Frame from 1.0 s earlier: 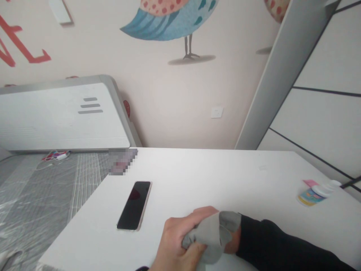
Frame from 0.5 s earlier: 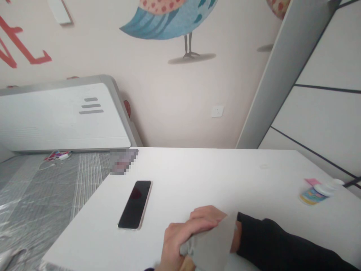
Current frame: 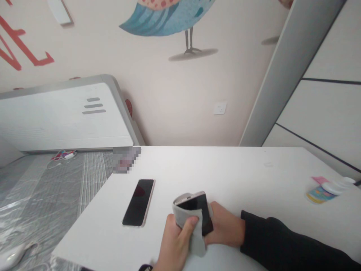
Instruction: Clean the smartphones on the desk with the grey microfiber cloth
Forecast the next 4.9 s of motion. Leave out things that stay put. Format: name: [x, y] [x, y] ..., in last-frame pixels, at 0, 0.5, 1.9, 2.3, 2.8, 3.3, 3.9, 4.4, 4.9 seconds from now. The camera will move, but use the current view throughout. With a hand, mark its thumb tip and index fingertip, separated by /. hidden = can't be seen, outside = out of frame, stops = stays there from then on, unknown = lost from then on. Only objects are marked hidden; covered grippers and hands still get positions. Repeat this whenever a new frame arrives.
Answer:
grey microfiber cloth: [191, 226] [191, 232] [175, 233] [171, 213] [175, 216] [180, 207] [149, 202] [166, 224] [177, 203]
white-backed smartphone: [197, 211] [206, 228] [193, 199] [192, 209] [196, 211] [192, 212] [188, 211] [192, 225] [191, 227]
left hand: [197, 211]/[195, 221] [197, 203]/[203, 209] [181, 209]/[182, 209] [176, 197]/[174, 193] [174, 194]/[176, 193] [166, 199]/[180, 191] [146, 191]/[160, 188] [180, 214]/[178, 215] [180, 210]/[180, 199]
right hand: [193, 251]/[186, 217] [201, 197]/[194, 201] [206, 189]/[199, 187] [203, 228]/[197, 216] [203, 216]/[200, 215] [200, 222]/[185, 209] [200, 222]/[182, 216] [197, 237]/[182, 235] [195, 249]/[184, 247]

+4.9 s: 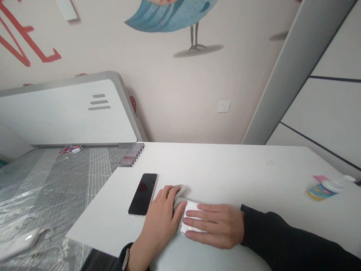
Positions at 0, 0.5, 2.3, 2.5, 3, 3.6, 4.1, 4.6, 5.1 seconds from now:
grey microfiber cloth: [179, 196] [168, 216] [160, 218] [171, 227] [184, 222] [165, 222] [208, 234] [206, 231] [190, 196]
white-backed smartphone: [192, 217] [163, 235] [211, 180] [211, 182] [200, 190] [196, 214] [195, 190] [197, 190] hidden
left hand: [182, 202]/[182, 192] [210, 235]/[213, 202] [151, 210]/[148, 213] [165, 214]/[171, 212] [183, 204]/[191, 209] [166, 206]/[172, 211] [204, 233]/[208, 204] [203, 231]/[203, 201] [189, 201]/[188, 181]
right hand: [195, 236]/[186, 235] [201, 258]/[195, 265] [217, 177]/[213, 164] [215, 177]/[209, 171] [205, 196]/[199, 186] [198, 232]/[196, 211] [206, 197]/[197, 190] [206, 192]/[198, 187] [208, 190]/[203, 188]

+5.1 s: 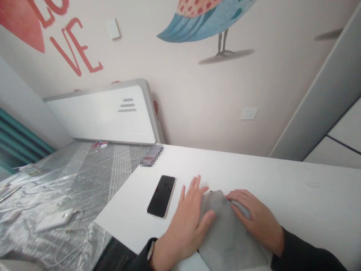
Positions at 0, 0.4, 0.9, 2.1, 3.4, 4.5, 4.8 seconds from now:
lilac-backed smartphone: [162, 196] [162, 195] [189, 173] [196, 182] [193, 174] stops
clear phone case: [162, 196] [162, 195] [188, 173] [194, 182] [191, 173] stops
left hand: [210, 211]/[208, 188] [165, 212]/[155, 190] [181, 182]/[189, 164] [185, 183]/[198, 169] [185, 178]/[193, 161] [199, 187]/[194, 163] [197, 187]/[195, 165]
right hand: [230, 202]/[224, 198] [235, 198]/[230, 199] [210, 161]/[202, 159] [210, 181]/[205, 178] [205, 180]/[199, 176] [204, 183]/[201, 178] [204, 181]/[203, 182]

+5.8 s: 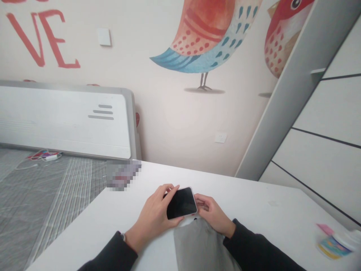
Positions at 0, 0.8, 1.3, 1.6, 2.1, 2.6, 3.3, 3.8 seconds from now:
grey microfiber cloth: [202, 247] [194, 262] [207, 252] [204, 250] [217, 235] [197, 229] [207, 242] [207, 229]
lilac-backed smartphone: [179, 204] [159, 194] [161, 197] [167, 197] [189, 214] [198, 198] stops
clear phone case: [179, 204] [167, 209] stops
left hand: [179, 216]/[179, 189] [166, 181]/[163, 185] [165, 184]/[167, 177] [158, 177]/[171, 175] [178, 188]/[194, 188] [178, 196]/[200, 192] [181, 197]/[203, 198] [178, 197]/[201, 193]
right hand: [190, 208]/[187, 209] [194, 234]/[187, 225] outside/[165, 250] [178, 263]/[166, 247] [233, 214]/[213, 181] [178, 251]/[177, 211] [184, 233]/[188, 198] [178, 246]/[178, 206]

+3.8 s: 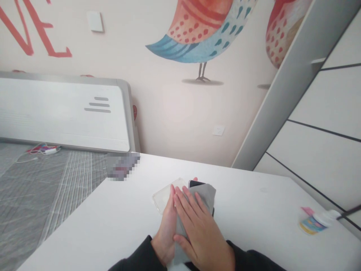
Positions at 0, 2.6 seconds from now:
grey microfiber cloth: [199, 207] [211, 231]
lilac-backed smartphone: [196, 185] [206, 191]
left hand: [175, 185]/[196, 181] [212, 208]/[210, 177]
right hand: [175, 226]/[175, 192] [196, 197]/[192, 179]

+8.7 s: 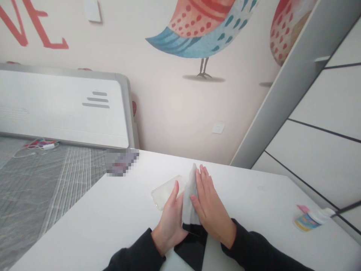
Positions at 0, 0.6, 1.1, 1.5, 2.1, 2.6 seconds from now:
grey microfiber cloth: [191, 197] [189, 199] [191, 196] [194, 209] [201, 218] [196, 203]
lilac-backed smartphone: [191, 227] [188, 209] [185, 196] [187, 187] [193, 193] [191, 209]
left hand: [180, 180]/[203, 179] [178, 179]/[199, 176] [178, 179]/[194, 176] [180, 179]/[182, 172] [199, 196]/[186, 176] [190, 190]/[201, 187]
right hand: [189, 196]/[195, 172] [185, 202]/[195, 175] [191, 192]/[202, 172] [187, 195]/[183, 190] [198, 201]/[195, 178] [194, 215]/[200, 189]

